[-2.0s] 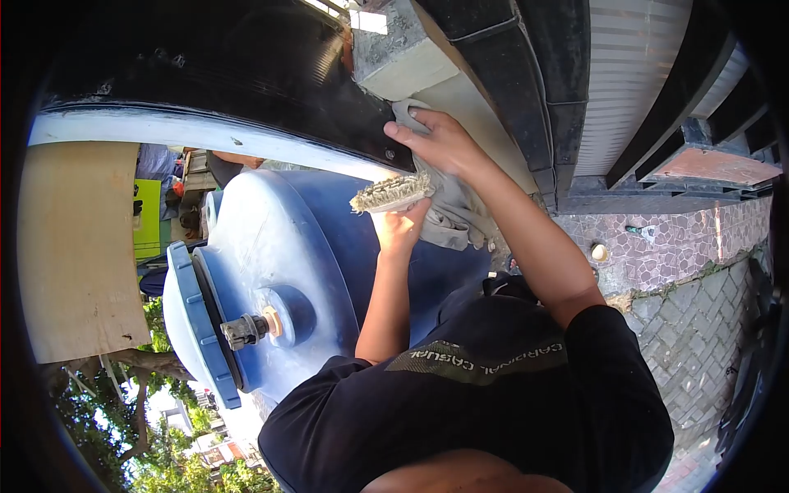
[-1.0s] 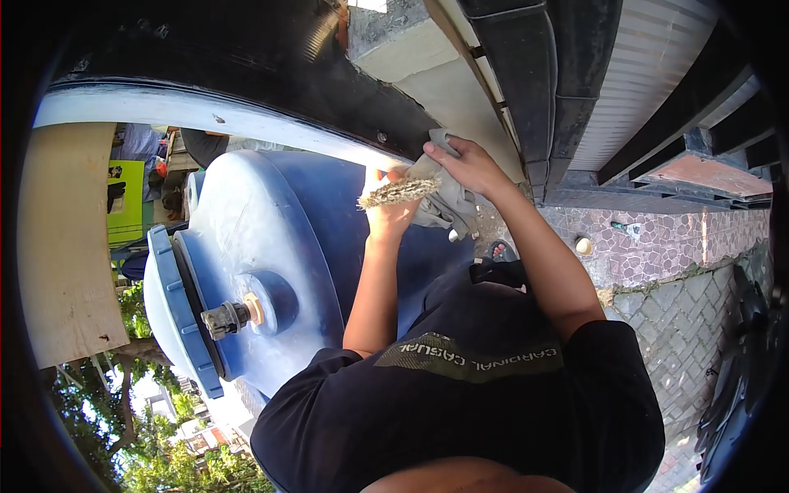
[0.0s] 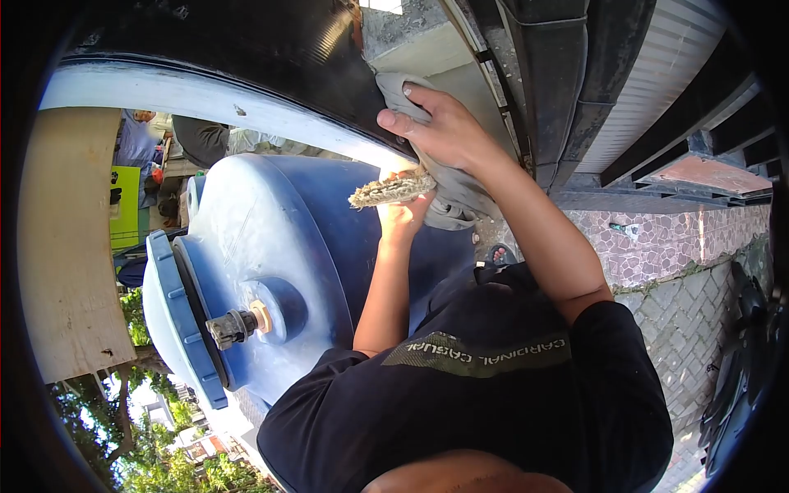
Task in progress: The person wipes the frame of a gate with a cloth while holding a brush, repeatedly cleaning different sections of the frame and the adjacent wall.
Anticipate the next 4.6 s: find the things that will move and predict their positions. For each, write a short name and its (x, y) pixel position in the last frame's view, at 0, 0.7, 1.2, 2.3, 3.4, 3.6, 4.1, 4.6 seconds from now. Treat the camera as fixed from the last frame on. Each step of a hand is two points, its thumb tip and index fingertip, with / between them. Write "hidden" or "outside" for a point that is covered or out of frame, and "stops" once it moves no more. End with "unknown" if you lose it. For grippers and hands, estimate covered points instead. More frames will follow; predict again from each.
grey cloth: (446, 185) (448, 185) (458, 203) (477, 217) (497, 173) (475, 161) (460, 166) (444, 158)
wide pale-bristled brush: (392, 191) (385, 187) (391, 201) (389, 238) (384, 204) (377, 198) (385, 195) (388, 195)
left hand: (433, 185)/(425, 179) (424, 186)/(419, 177) (429, 190)/(416, 175) (434, 224)/(412, 196) (425, 180)/(400, 178) (421, 176)/(401, 177) (421, 175)/(411, 180) (419, 175)/(411, 178)
right hand: (374, 121)/(401, 97) (378, 112)/(403, 85) (453, 160)/(467, 155) (477, 237)/(455, 213) (489, 206)/(483, 168) (458, 180)/(461, 164) (431, 126)/(435, 129) (413, 114)/(425, 119)

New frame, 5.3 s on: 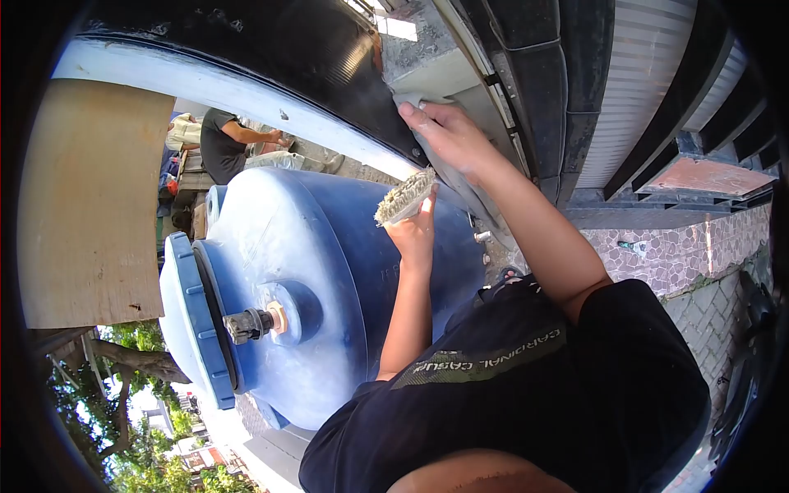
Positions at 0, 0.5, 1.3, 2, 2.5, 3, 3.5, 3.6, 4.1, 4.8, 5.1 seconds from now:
grey cloth: (446, 170) (477, 217) (484, 219) (491, 233) (488, 217) (485, 215) (486, 209) (486, 212) (487, 213) (481, 220) (476, 228)
wide pale-bristled brush: (407, 198) (440, 281) (474, 254) (465, 222) (474, 234) (475, 236) (473, 237) (477, 238) (478, 239) (450, 261) (404, 246)
left hand: (434, 189)/(422, 186) (490, 258)/(469, 239) (486, 261)/(482, 248) (485, 238)/(483, 224) (482, 243)/(483, 230) (478, 245)/(476, 233) (483, 246)/(483, 235) (481, 247)/(480, 235) (477, 251)/(471, 236) (467, 246)/(466, 242) (465, 246)/(454, 239)
right hand: (402, 109)/(407, 131) (477, 224)/(465, 219) (487, 168)/(474, 175) (486, 162)/(477, 172) (486, 157)/(481, 166) (478, 156)/(474, 167) (476, 150)/(473, 159) (475, 148)/(469, 157) (470, 150)/(462, 161) (471, 169)/(464, 176) (482, 260)/(479, 214)

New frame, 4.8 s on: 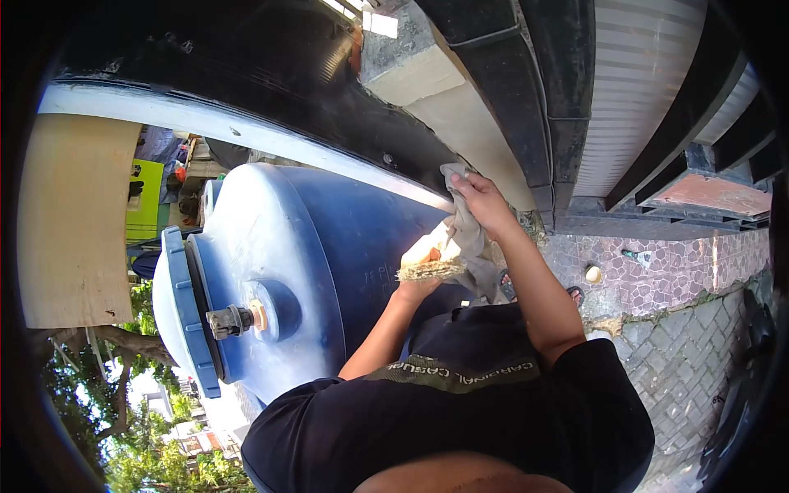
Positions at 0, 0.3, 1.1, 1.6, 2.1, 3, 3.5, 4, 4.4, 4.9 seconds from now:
grey cloth: (466, 228) (457, 237) (404, 165) (478, 227) (431, 166) (497, 227) (469, 204) (428, 166) (470, 207) (480, 228)
wide pale-bristled brush: (430, 269) (381, 252) (344, 222) (346, 229) (350, 233) (338, 219) (340, 220) (340, 218) (337, 216) (352, 234)
left hand: (449, 255)/(449, 250) (445, 255)/(434, 248) (396, 203)/(385, 212) (404, 199)/(386, 175) (403, 202)/(384, 179) (397, 191)/(388, 195) (395, 190)/(384, 194) (395, 191)/(385, 194) (394, 191)/(387, 193) (410, 206)/(404, 213)
right hand: (456, 173)/(451, 180) (461, 272)/(460, 223) (395, 115)/(392, 92) (477, 197)/(481, 205) (426, 130)/(431, 128) (510, 207)/(509, 211) (470, 173)/(478, 167) (423, 121)/(435, 109) (466, 174)/(476, 164) (490, 216)/(502, 205)

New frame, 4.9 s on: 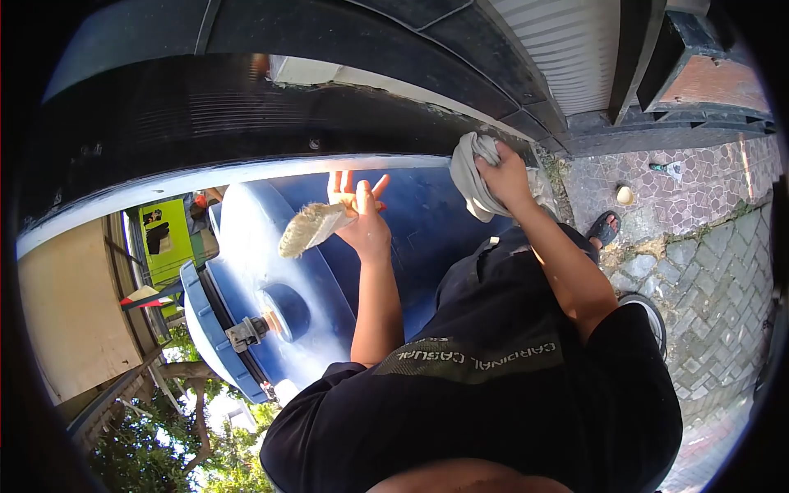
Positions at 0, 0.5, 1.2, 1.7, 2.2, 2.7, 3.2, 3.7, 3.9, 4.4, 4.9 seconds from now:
grey cloth: (471, 175) (455, 207) (460, 230) (478, 186) (461, 169) stops
wide pale-bristled brush: (314, 227) (373, 221) (355, 292) (416, 261) (410, 224) (421, 220) (428, 222) (432, 221) stops
left hand: (366, 180)/(363, 189) (432, 220)/(422, 197) (414, 244)/(406, 249) (443, 215)/(431, 194) (437, 183)/(435, 183) (439, 177)/(433, 190) (442, 184)/(435, 193) stops
right hand: (477, 160)/(490, 144) (478, 200)/(474, 186) (523, 190)/(523, 176) (500, 152)/(489, 143) (457, 128)/(456, 124) (460, 128)/(455, 120) (457, 130)/(449, 124) (451, 128)/(442, 122) (445, 127)/(439, 119) (461, 132)/(458, 129) (454, 129)/(453, 122)

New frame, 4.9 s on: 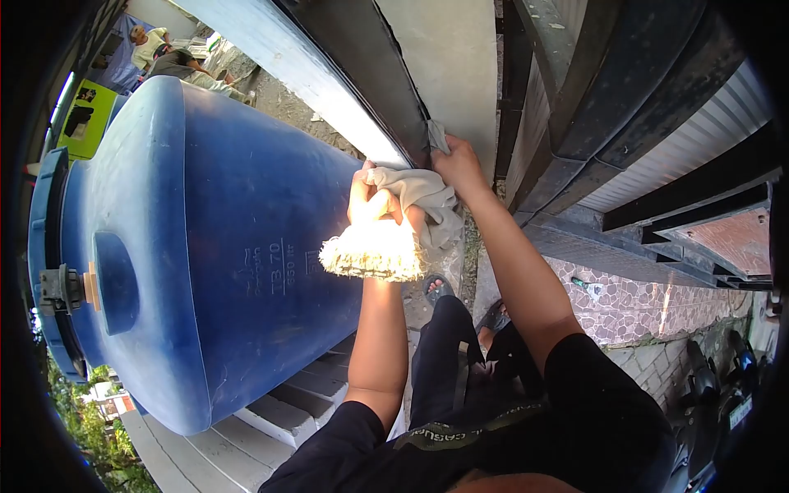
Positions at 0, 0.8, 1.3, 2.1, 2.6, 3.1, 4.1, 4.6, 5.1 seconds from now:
grey cloth: (425, 195) (426, 197) (427, 194) (464, 276) (477, 308) (448, 201) (401, 119) (468, 268) (471, 283)
wide pale-bristled brush: (372, 250) (375, 248) (373, 248) (341, 294) (305, 310) (269, 263) (250, 278) (383, 289) (397, 279)
left hand: (407, 204)/(392, 219) (405, 202)/(390, 217) (405, 202)/(391, 216) (399, 279)/(393, 258) (410, 301)/(393, 281) (392, 260)/(384, 232) (352, 237)/(332, 279) (441, 292)/(429, 273) (440, 298)/(439, 284)
right hand: (434, 151)/(434, 144) (438, 152)/(436, 147) (433, 142)/(428, 135) (485, 254)/(478, 222) (527, 300)/(521, 243) (454, 167)/(482, 126) (408, 96)/(409, 62) (468, 259)/(473, 239) (503, 249)/(490, 245)

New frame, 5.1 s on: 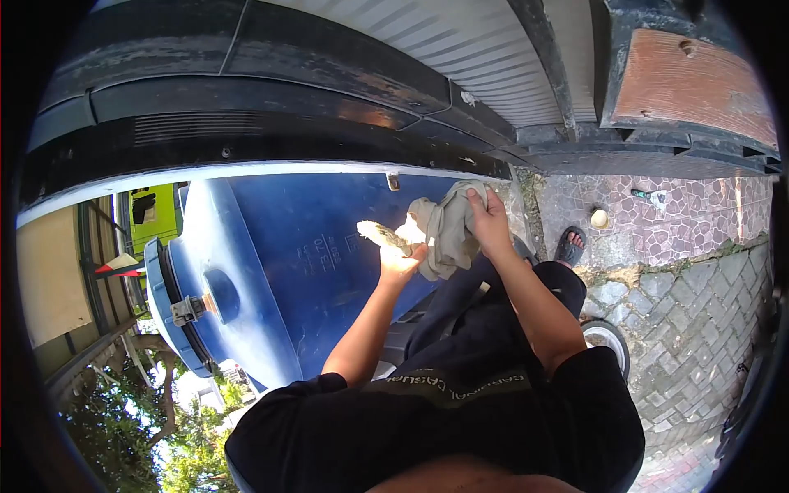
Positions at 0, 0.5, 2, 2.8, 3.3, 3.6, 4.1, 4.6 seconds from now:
grey cloth: (449, 227) (433, 215) (421, 207) (427, 205) (431, 206) stops
wide pale-bristled brush: (385, 239) (370, 245) (366, 256) (373, 260) (382, 264) (387, 264) (388, 266) (394, 268)
left hand: (425, 245)/(420, 234) (415, 235)/(403, 227) (402, 232)/(402, 220) (409, 245)/(404, 221) (421, 250)/(416, 226) (423, 250)/(418, 227) (422, 251)/(417, 223) (432, 255)/(428, 229)
right hand: (467, 192)/(463, 191) (468, 197)/(469, 182) (410, 125)/(420, 109) (432, 136)/(429, 126) (411, 139)/(407, 126) (410, 142)/(410, 124) (422, 134)/(428, 122) (399, 130)/(402, 115)

